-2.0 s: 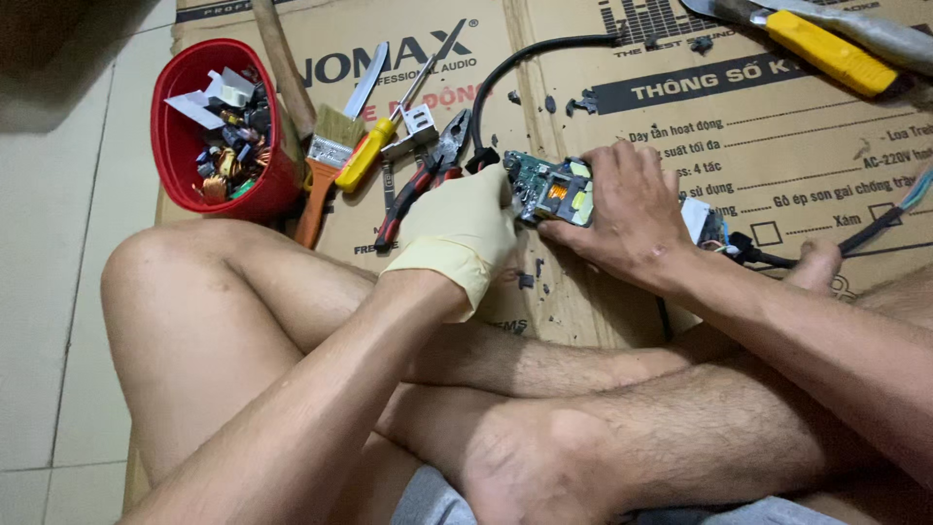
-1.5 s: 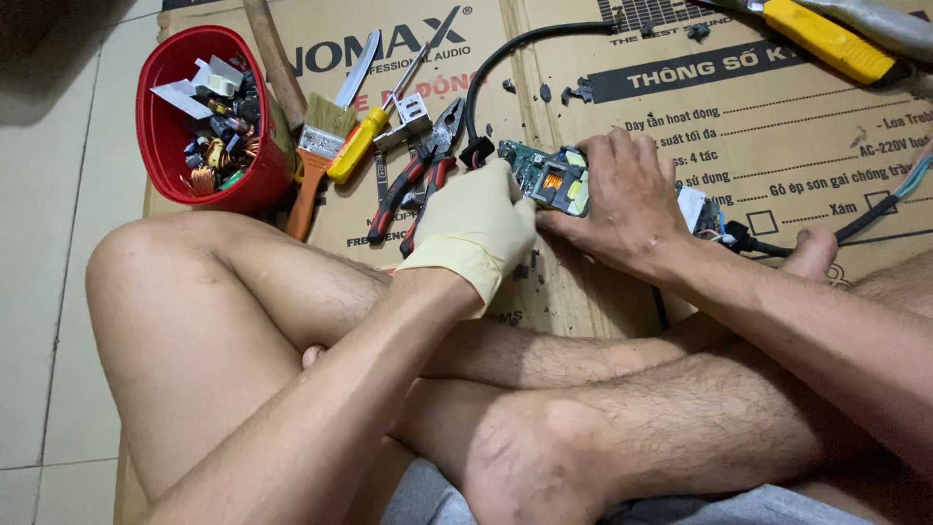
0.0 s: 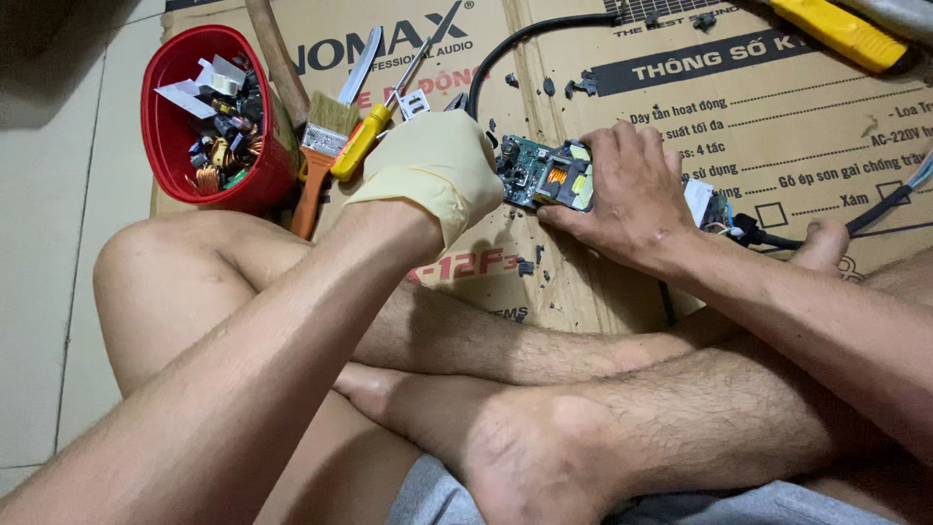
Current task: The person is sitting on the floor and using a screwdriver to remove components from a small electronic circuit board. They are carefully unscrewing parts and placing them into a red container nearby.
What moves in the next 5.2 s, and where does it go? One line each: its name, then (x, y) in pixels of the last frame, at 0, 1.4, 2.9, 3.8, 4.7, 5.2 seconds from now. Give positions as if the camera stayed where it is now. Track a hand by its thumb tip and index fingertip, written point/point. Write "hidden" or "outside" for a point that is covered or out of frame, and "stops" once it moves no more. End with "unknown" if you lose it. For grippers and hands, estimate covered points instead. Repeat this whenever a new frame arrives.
small grey-handled screwdriver: hidden hidden (506, 170) (498, 173) (489, 175) (483, 177)
left hand: (499, 172)/(490, 180) (497, 176)/(498, 177) (492, 180)/(480, 178) (485, 177)/(493, 182) (510, 193)/(514, 189) (471, 175)/(476, 190)
right hand: (546, 216)/(588, 145) (552, 212)/(591, 144) (552, 213)/(591, 147) (551, 211)/(590, 147) (545, 203)/(589, 147) (528, 197)/(597, 154)

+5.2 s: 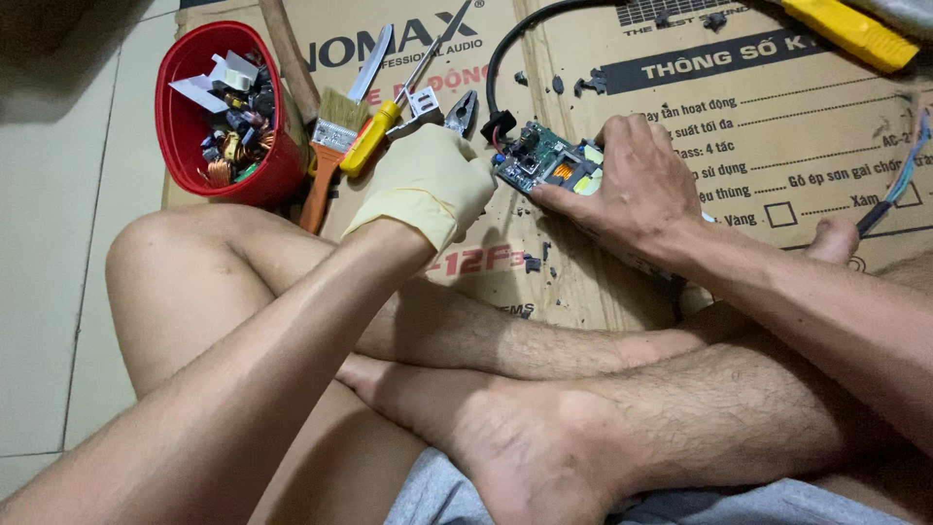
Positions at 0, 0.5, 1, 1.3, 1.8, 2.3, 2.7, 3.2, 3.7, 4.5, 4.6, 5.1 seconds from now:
small grey-handled screwdriver: (491, 171) (505, 164) hidden hidden hidden (479, 202) (498, 146) (541, 168) (536, 159) (489, 177) (491, 182) (495, 174)
left hand: (480, 168)/(484, 184) (490, 159)/(497, 170) (531, 169)/(516, 163) (494, 146)/(495, 168) (517, 198)/(509, 205) (466, 218)/(470, 227) (510, 192)/(494, 192) (524, 203)/(531, 183) (521, 198)/(517, 180) (487, 192)/(471, 197) (492, 194)/(484, 202) (514, 168)/(520, 177)
right hand: (535, 191)/(605, 149) (539, 186)/(603, 146) (542, 187)/(604, 147) (549, 196)/(605, 159) (551, 204)/(587, 146) (534, 209)/(541, 163) (543, 202)/(588, 108) (542, 228)/(581, 132) (556, 225)/(578, 138) (553, 210)/(589, 142) stops

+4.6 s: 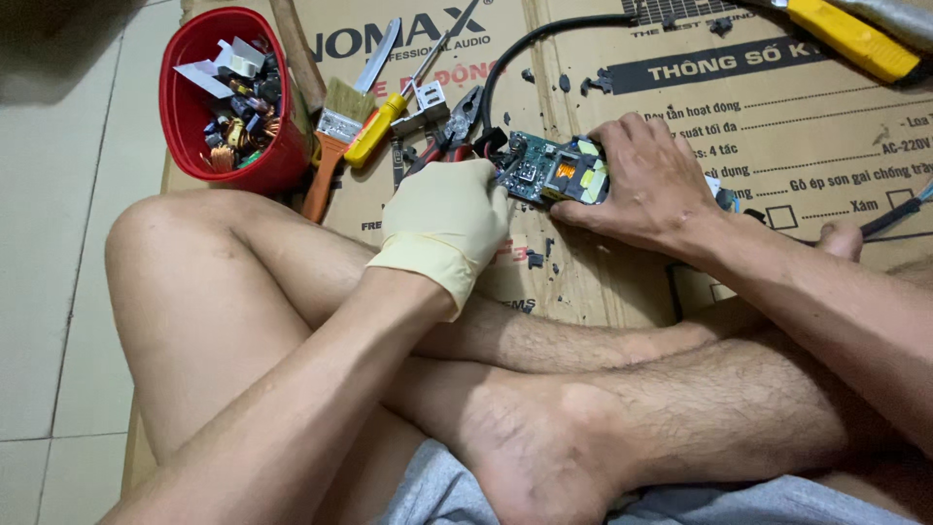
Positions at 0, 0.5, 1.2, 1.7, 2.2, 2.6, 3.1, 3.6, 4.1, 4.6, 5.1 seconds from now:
green circuit board with black cables: (585, 175) (584, 175) (584, 172) (584, 172) (584, 172) (585, 171) (584, 171) (582, 174) (597, 195) stops
small grey-handled screwdriver: (500, 175) (504, 168) (509, 159) (499, 168) (505, 163) (514, 159) (516, 155) (500, 163) (483, 172) (480, 179) (479, 191)
left hand: (501, 187)/(492, 195) (523, 163)/(528, 172) (504, 191)/(505, 192) (498, 213)/(495, 195) (503, 203)/(498, 197) (506, 199)/(505, 189) (504, 165)/(518, 171) (508, 166)/(511, 173) (484, 175)/(491, 164) (477, 183)/(482, 182) (482, 203)/(491, 195)
right hand: (559, 206)/(596, 140) (555, 206)/(598, 147) (550, 198)/(601, 142) (551, 202)/(601, 144) (547, 201)/(605, 141) (548, 201)/(602, 140) (551, 199)/(602, 141) (547, 207)/(598, 148) (527, 150)/(541, 122) (515, 161)/(511, 133) (578, 111)/(556, 113)

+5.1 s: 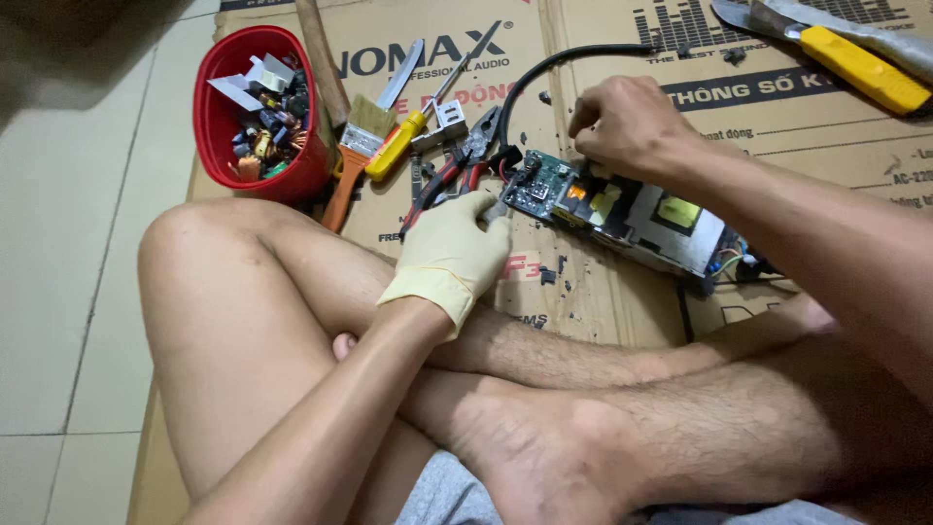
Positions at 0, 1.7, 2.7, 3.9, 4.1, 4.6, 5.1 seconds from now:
green circuit board with black cables: (612, 213) (596, 196) stops
small grey-handled screwdriver: (496, 209) (518, 188) (500, 196) (506, 200) (512, 194) (496, 194) (508, 194)
left hand: (499, 221)/(506, 212) (517, 224)/(513, 230) (509, 215)/(503, 229) (498, 231)/(508, 223) (499, 230)/(506, 218) (491, 220)/(495, 203) (497, 228)/(505, 221)
right hand: (594, 135)/(572, 136) (559, 225)/(615, 173) stops

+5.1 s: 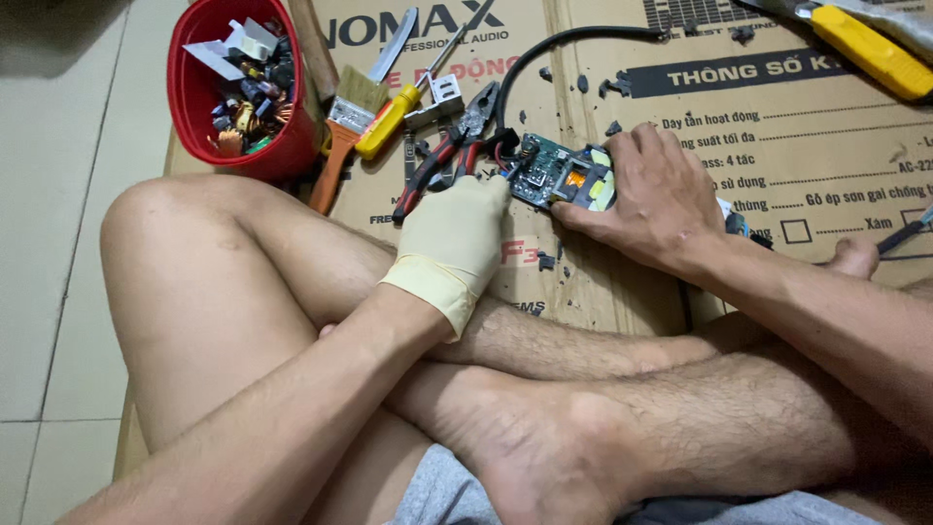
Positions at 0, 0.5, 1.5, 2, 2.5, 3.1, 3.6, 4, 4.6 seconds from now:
small grey-handled screwdriver: (506, 175) (500, 177) (518, 156) (518, 164) (496, 177) (502, 164) (503, 167) (505, 169) (501, 160)
left hand: (494, 211)/(502, 204) (495, 184)/(498, 178) (508, 159)/(512, 153) (518, 176)/(525, 169) (489, 181)/(490, 179) (488, 157)/(490, 165) (506, 166)/(493, 170) (489, 171)/(489, 179) (482, 184)/(457, 164)

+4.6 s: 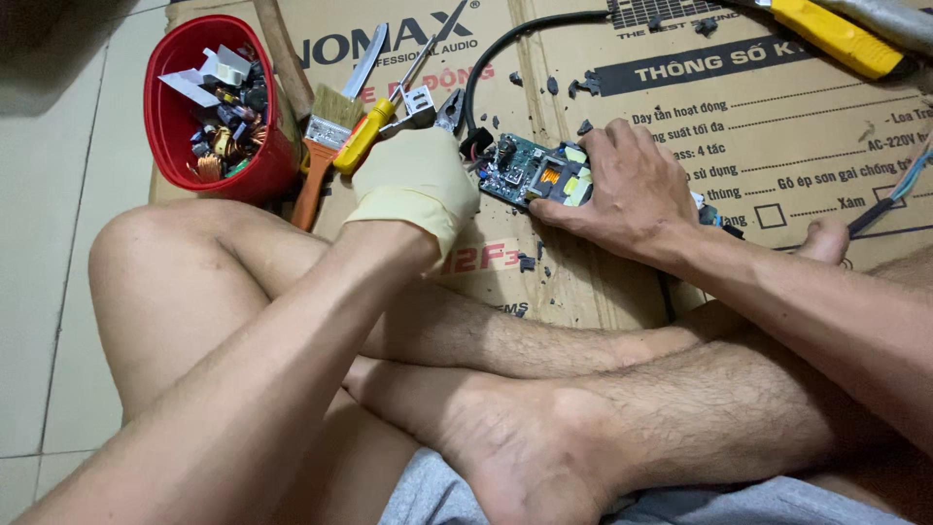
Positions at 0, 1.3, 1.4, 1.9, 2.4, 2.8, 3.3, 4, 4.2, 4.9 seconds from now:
small grey-handled screwdriver: (472, 166) (487, 175) (486, 175) (483, 170) (483, 176) (486, 170) (486, 177) (486, 186) stops
left hand: (454, 192)/(431, 174) (477, 197)/(472, 198) (476, 198)/(470, 201) (475, 191)/(465, 187) (472, 194)/(474, 190) (475, 194)/(475, 198) (492, 207)/(495, 204) (483, 200)/(488, 195) (479, 204)/(489, 205) (480, 198)/(488, 196)

